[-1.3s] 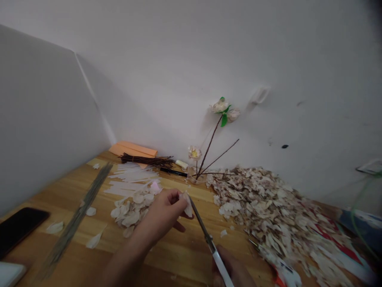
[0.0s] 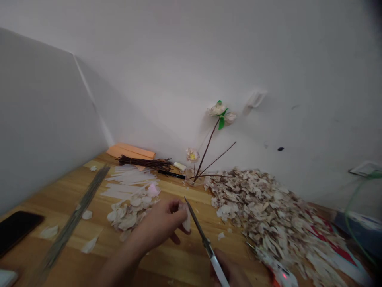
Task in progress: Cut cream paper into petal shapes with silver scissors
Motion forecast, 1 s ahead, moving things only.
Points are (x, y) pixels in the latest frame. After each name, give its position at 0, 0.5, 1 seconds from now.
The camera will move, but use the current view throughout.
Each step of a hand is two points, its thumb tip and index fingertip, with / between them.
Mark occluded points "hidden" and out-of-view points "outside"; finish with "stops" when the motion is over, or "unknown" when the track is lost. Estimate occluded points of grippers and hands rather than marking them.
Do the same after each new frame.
silver scissors: hidden (226, 228) (218, 235)
cream paper petal: (186, 219) (170, 186) hidden
left hand: (190, 211)/(188, 217) (172, 188)/(171, 187) (191, 253)/(189, 248)

